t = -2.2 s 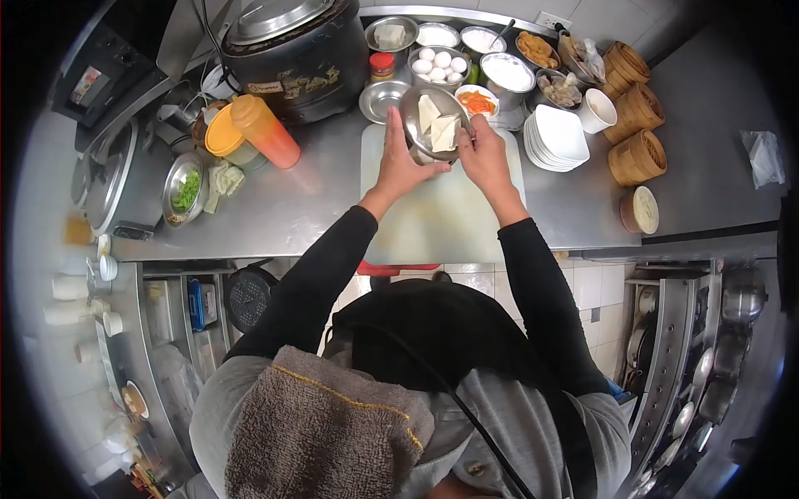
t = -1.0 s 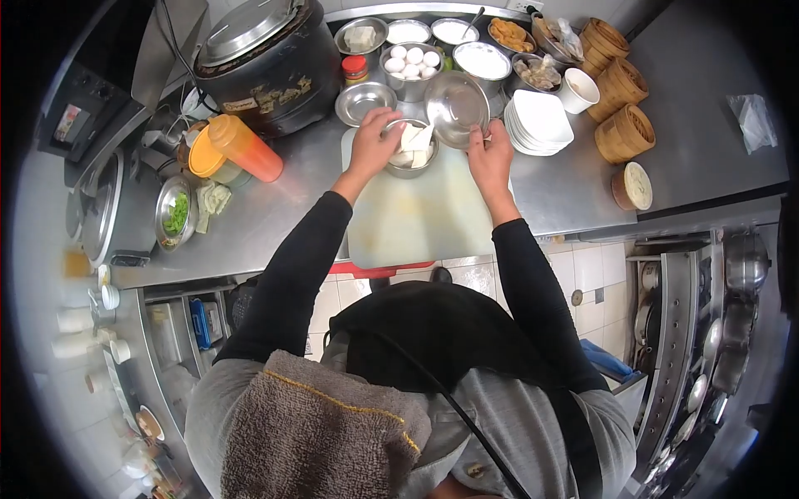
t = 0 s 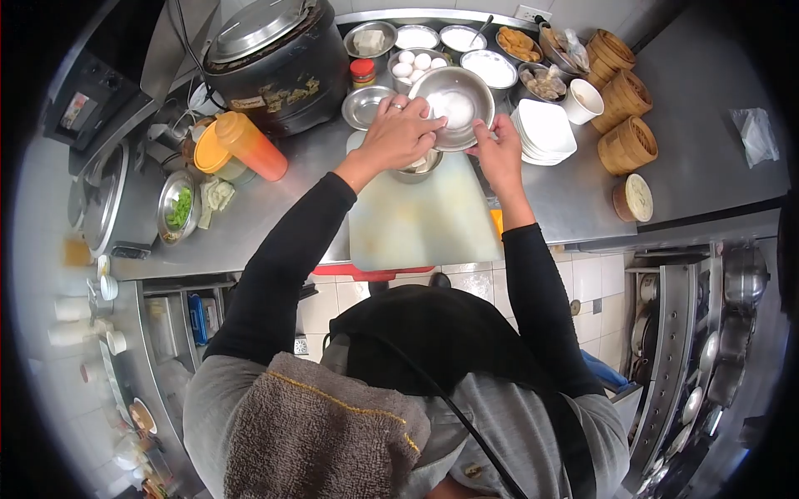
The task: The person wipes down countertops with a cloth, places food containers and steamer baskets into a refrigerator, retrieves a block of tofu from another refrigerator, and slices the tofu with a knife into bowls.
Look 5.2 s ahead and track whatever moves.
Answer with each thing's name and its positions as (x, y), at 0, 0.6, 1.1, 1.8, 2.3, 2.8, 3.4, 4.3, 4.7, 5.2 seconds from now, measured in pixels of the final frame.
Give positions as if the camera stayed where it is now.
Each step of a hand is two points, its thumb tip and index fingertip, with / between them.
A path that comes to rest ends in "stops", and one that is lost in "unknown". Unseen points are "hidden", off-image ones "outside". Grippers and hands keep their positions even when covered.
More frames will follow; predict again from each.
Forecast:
shallow steel bowl: (452, 107) (443, 99) (384, 110) (405, 141) (525, 263) (535, 336) (350, 201) (344, 245) (377, 292) (369, 291)
deep round steel container: (416, 167) (416, 167) (416, 167) (546, 278) outside hidden hidden hidden hidden hidden
white tofu slices: (421, 162) (421, 162) (421, 162) (544, 271) outside hidden hidden hidden hidden hidden
knife with orange handle: (492, 206) (492, 206) (492, 206) (492, 206) (492, 206) (492, 206) (489, 188) (516, 238) (453, 252) (490, 255)
left hand: (430, 137)/(441, 125) (418, 155)/(418, 146) (360, 132)/(356, 124) (375, 160)/(373, 146) (517, 275)/(517, 258) (524, 327)/(522, 319) (326, 221)/(324, 209) (323, 266)/(323, 260) (360, 313)/(357, 303) (347, 312)/(342, 298)
right hand: (478, 120)/(485, 132) (473, 113)/(485, 121) (460, 135)/(458, 141) (525, 265)/(517, 265) outside outside (502, 239)/(512, 225) (533, 251)/(532, 258) (482, 259)/(490, 259) (515, 271)/(515, 287)

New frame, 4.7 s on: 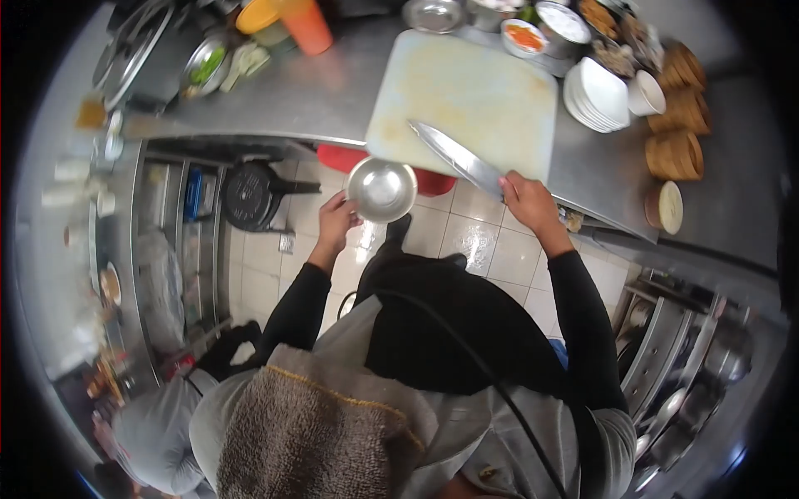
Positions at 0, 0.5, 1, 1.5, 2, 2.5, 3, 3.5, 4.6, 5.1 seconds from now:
shallow steel bowl: (381, 188) (373, 176) (462, 109) stops
knife with orange handle: (474, 168) (508, 178) (580, 216) (553, 194) (537, 196) (549, 209) (558, 220) (564, 203) (540, 184) (564, 205)
pale green wiping cloth: (246, 62) (246, 62) (246, 62) (254, 84) (252, 75) (365, 31) (285, 189) (360, 33) (317, 65) (314, 119)
left hand: (356, 203)/(356, 193) (343, 187)/(343, 174) (303, 57)/(297, 52) (270, 86)/(257, 77) (266, 77)/(258, 62) (377, 37)/(378, 22) (286, 182)/(296, 170) (385, 30)/(372, 18) (328, 78)/(334, 59) (302, 135)/(309, 114)
right hand: (504, 181)/(511, 187) (535, 204)/(530, 223) (580, 263)/(566, 275) (567, 246)/(552, 263) (555, 241)/(541, 258) (552, 256)/(536, 270) (557, 264)/(540, 276) (561, 251)/(545, 265) (554, 225)/(539, 237) (564, 247)/(549, 257)

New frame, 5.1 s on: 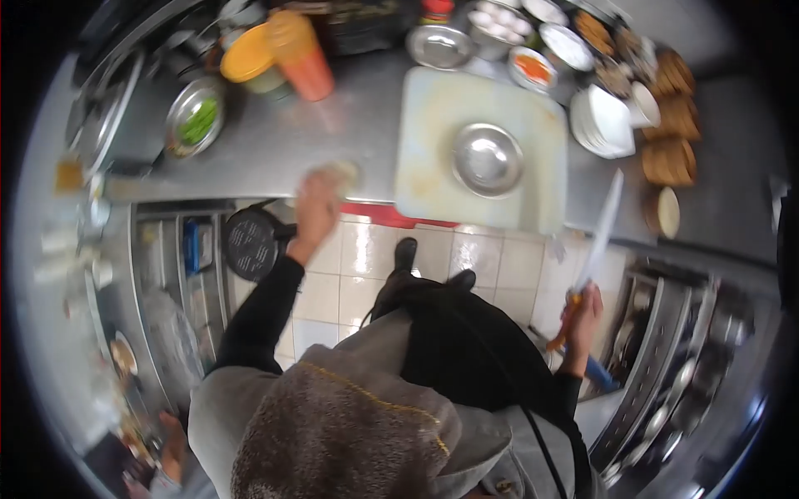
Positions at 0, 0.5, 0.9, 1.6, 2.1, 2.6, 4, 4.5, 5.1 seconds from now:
shallow steel bowl: (487, 158) (487, 158) (487, 158) (487, 158) (487, 158) (487, 158) (558, 204) (633, 339) (666, 338)
knife with orange handle: (595, 256) (610, 308) (615, 326) (624, 352) (638, 345) (620, 274) (542, 141) stops
pale green wiping cloth: (335, 180) (579, 194) (646, 315) (624, 338) (656, 308) (605, 251) (399, 67) (399, 67) hidden
left hand: (324, 199)/(329, 175) (557, 198)/(578, 178) (632, 310)/(643, 315) (617, 329)/(622, 340) (643, 303)/(651, 310) (586, 245)/(600, 220) (506, 110)/(500, 97) (628, 276)/(628, 273) (668, 297)/(666, 295)
right hand: (592, 285)/(579, 294) (600, 335)/(601, 325) (618, 343)/(619, 335) (626, 365)/(629, 356) (633, 372)/(641, 369) (625, 317)/(633, 314) (584, 221)/(582, 219) (625, 354)/(623, 351) (662, 353)/(658, 354)

